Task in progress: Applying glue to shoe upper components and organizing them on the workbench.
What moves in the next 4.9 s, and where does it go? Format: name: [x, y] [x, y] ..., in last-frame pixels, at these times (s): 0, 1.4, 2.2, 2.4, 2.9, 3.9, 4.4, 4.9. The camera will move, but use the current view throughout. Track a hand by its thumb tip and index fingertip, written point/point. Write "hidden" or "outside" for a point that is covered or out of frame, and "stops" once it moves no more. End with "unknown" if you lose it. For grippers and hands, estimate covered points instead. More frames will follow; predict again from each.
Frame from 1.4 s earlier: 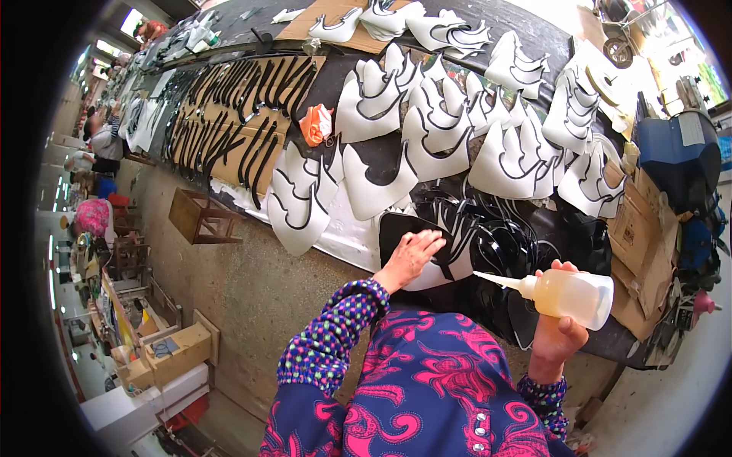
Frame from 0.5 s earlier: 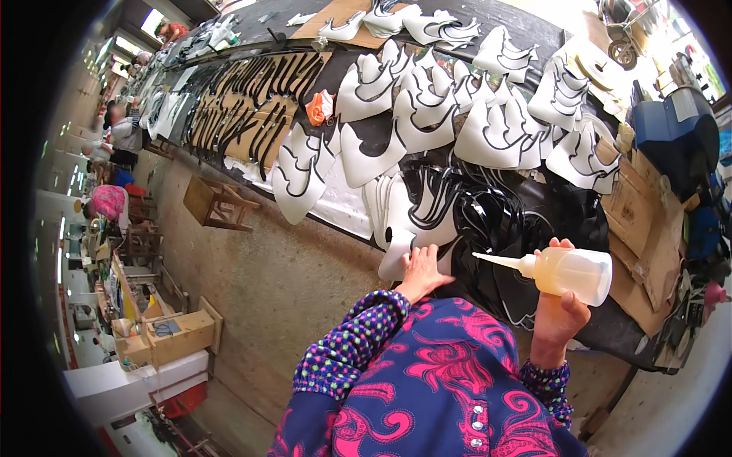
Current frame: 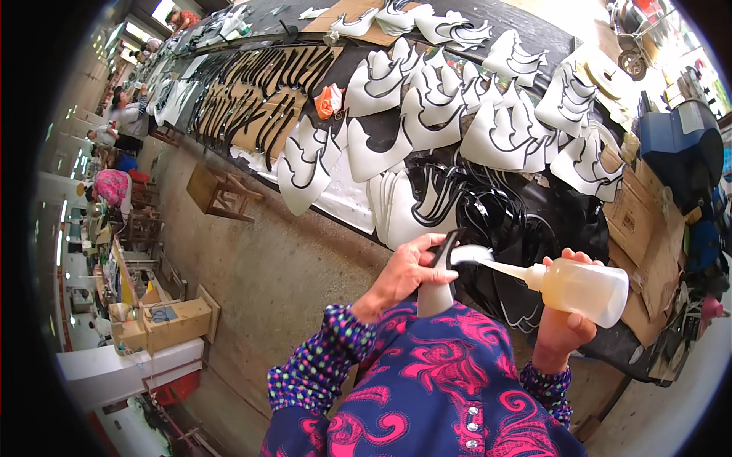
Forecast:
translucent glue squeeze bottle: [580, 289] [555, 287] [556, 289] [557, 289] [562, 287] [562, 299] [560, 291] [553, 280]
white shoe upper with black trim: [436, 288] [425, 307] [426, 311] [427, 311] [425, 313] [424, 313] [423, 312] [413, 307]
left hand: [453, 276]/[452, 243] [451, 292]/[445, 249] [452, 298]/[443, 253] [453, 298]/[444, 252] [447, 299]/[442, 251] [445, 298]/[442, 256] [444, 301]/[447, 257] [432, 294]/[435, 252]
right hand: [578, 318]/[594, 254] [558, 319]/[570, 256] [549, 327]/[572, 256] [552, 325]/[573, 255] [554, 317]/[578, 251] [551, 338]/[580, 266] [544, 332]/[575, 259] [549, 323]/[562, 246]

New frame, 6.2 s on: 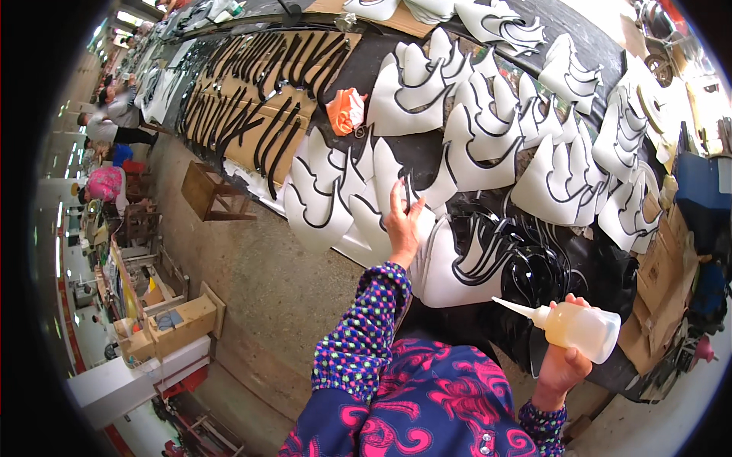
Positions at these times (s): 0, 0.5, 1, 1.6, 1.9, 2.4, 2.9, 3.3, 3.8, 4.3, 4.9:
translucent glue squeeze bottle: [579, 328] [593, 342] [617, 382] [648, 418] [653, 431] [657, 411] [658, 388] [656, 377] [660, 408] [637, 446] [638, 443]
white shoe upper with black trim: [383, 211] [395, 230] stops
white shoe upper with black trim: [432, 192] [432, 192] [432, 192] [432, 192] [432, 192] [432, 192] [432, 192] [489, 258] [538, 449] outside outside
stack of white shoe uppers: [452, 272] [452, 272] [454, 271] [539, 298] [661, 344] [613, 339] [613, 339] [613, 339] [613, 339] hidden hidden
left hand: [422, 199]/[400, 182] [440, 263]/[411, 247] [428, 278]/[421, 265] [487, 308]/[494, 289] [647, 358]/[651, 344] [610, 361]/[605, 358] [490, 226]/[472, 223] [529, 236]/[503, 223] [579, 406]/[584, 367] [574, 441]/[586, 405] [572, 445]/[584, 411]
right hand: [576, 347]/[594, 300] [589, 363]/[608, 313] [611, 402]/[631, 356] [644, 437]/[661, 406] [647, 443]/[662, 420] [657, 423]/[665, 399] [659, 405]/[668, 370] [657, 392]/[665, 347] [657, 425]/[678, 386] outside/[653, 434] [633, 456]/[651, 433]

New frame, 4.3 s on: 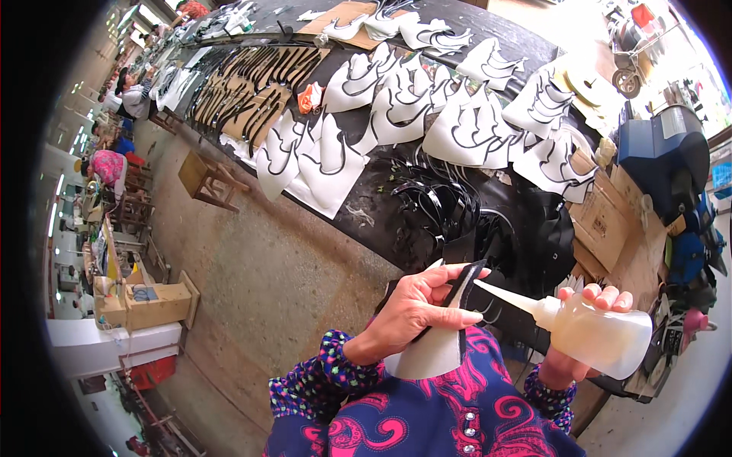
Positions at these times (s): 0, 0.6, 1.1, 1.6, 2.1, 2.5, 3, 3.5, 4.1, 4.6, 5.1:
translucent glue squeeze bottle: [596, 332] [594, 327] [586, 326] [580, 327] [569, 328] [569, 326] [579, 324] [563, 320] [562, 309] [551, 287] [523, 250]
white shoe upper with black trim: [436, 342] [431, 347] [425, 349] [424, 347] [424, 346] [422, 346] [417, 346] [416, 345] [411, 340] [384, 325] [311, 226]
left hand: [475, 319]/[481, 272] [474, 326]/[481, 280] [466, 327]/[473, 280] [465, 324]/[469, 279] [462, 321]/[465, 277] [458, 322]/[460, 276] [455, 323]/[458, 277] [451, 320]/[455, 276] [443, 314]/[446, 273] [405, 294]/[403, 256] [344, 186]/[330, 176]
right hand: [585, 375]/[616, 309] [599, 355]/[612, 309] [577, 367]/[606, 303] [598, 342]/[598, 305] [585, 348]/[585, 306] [556, 361]/[587, 299] [586, 352]/[596, 296] [563, 350]/[582, 293] [566, 339]/[578, 279] [553, 319]/[569, 252] [516, 269]/[539, 223]

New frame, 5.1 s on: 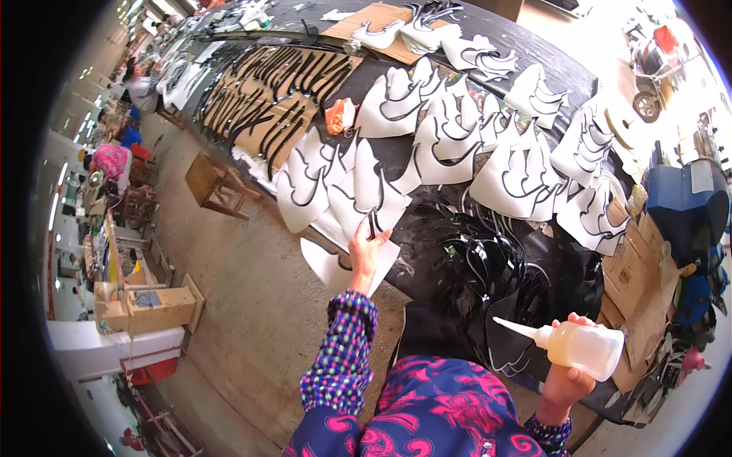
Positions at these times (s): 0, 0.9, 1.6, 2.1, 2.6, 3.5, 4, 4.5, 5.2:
translucent glue squeeze bottle: [582, 348] [649, 417] [645, 412] [650, 404] [667, 398] [643, 386] [634, 399] [664, 415] [668, 413]
white shoe upper with black trim: [347, 271] [373, 250] stops
white shoe upper with black trim: hidden hidden hidden [594, 365] [625, 357] [624, 370] [622, 370] [616, 395] [622, 405]
left hand: [387, 232]/[370, 217] [557, 330]/[562, 319] [577, 370]/[585, 365] [588, 372]/[597, 368] [616, 378]/[634, 353] [611, 382]/[624, 362] [630, 367]/[627, 362] [633, 385]/[641, 357] [639, 393]/[641, 365]
right hand: [577, 371]/[598, 320] [643, 432]/[660, 404] [645, 424]/[653, 398] [653, 417]/[659, 387] [665, 415]/[677, 381] [650, 401]/[652, 371] [641, 414]/[642, 385] [660, 432]/[673, 403] [659, 428]/[675, 401]

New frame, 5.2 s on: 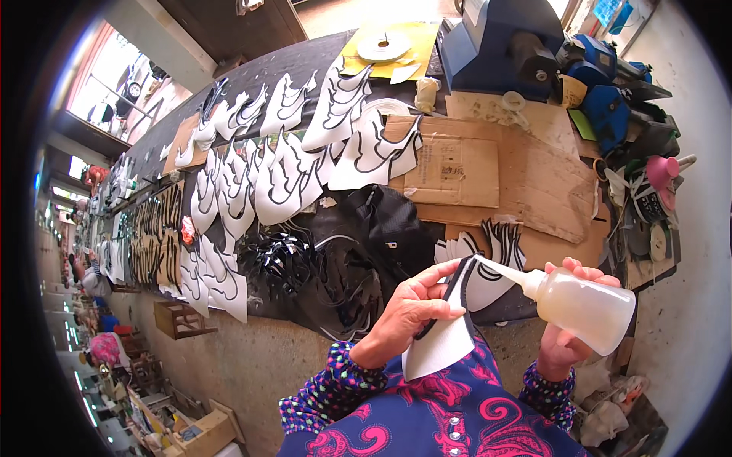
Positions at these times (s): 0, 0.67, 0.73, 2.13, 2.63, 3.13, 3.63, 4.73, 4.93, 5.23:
translucent glue squeeze bottle: [581, 307] [564, 325] [562, 324] [564, 328] [556, 330] [573, 302] [611, 280] [612, 303] [612, 307] [607, 311]
white shoe upper with black trim: [443, 336] [434, 344] [434, 344] [420, 349] [420, 350] [430, 337] [461, 138] [457, 146] stops
white shoe upper with black trim: hidden hidden hidden hidden hidden hidden hidden [494, 273] [489, 272] [468, 269]
left hand: [462, 308]/[463, 262] [451, 317]/[454, 271] [451, 319]/[454, 272] [435, 324]/[439, 279] [427, 333]/[441, 286] [442, 313]/[448, 270] [476, 113]/[456, 84] [506, 297]/[510, 273] [496, 288]/[503, 271] [488, 285]/[496, 258]
right hand: [564, 351]/[597, 273] [550, 368]/[582, 291] [547, 368]/[579, 291] [545, 364]/[586, 291] [536, 365]/[575, 294] [566, 329]/[593, 271] [606, 291]/[618, 263] unknown

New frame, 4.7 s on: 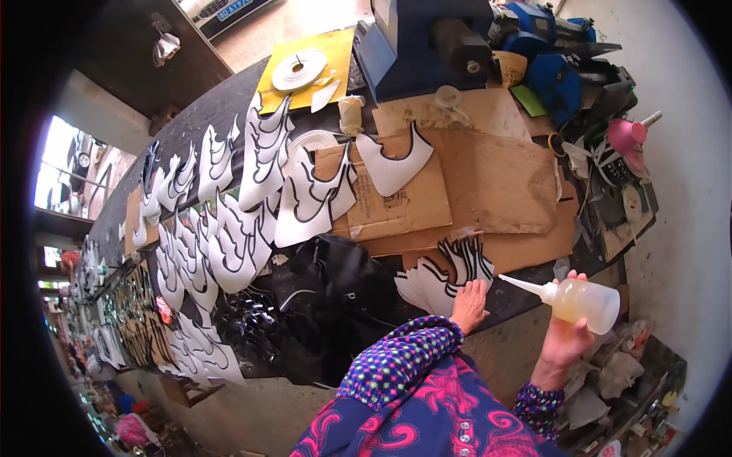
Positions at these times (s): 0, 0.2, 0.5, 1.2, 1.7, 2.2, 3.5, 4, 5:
translucent glue squeeze bottle: [590, 321] [590, 325] [586, 329] [575, 366] [547, 394] [540, 406] [543, 392] [557, 393] [578, 322]
white shoe upper with black trim: [467, 286] [461, 285] [438, 291] [416, 368] [410, 406] [407, 406] [409, 403] [409, 399] [393, 315]
left hand: [484, 306]/[483, 282] [472, 299]/[475, 281] [463, 301]/[464, 275] [430, 351]/[426, 303] [424, 398]/[418, 333] [423, 397]/[419, 335] [425, 392]/[420, 331] [420, 389]/[418, 329] [411, 285]/[390, 225]

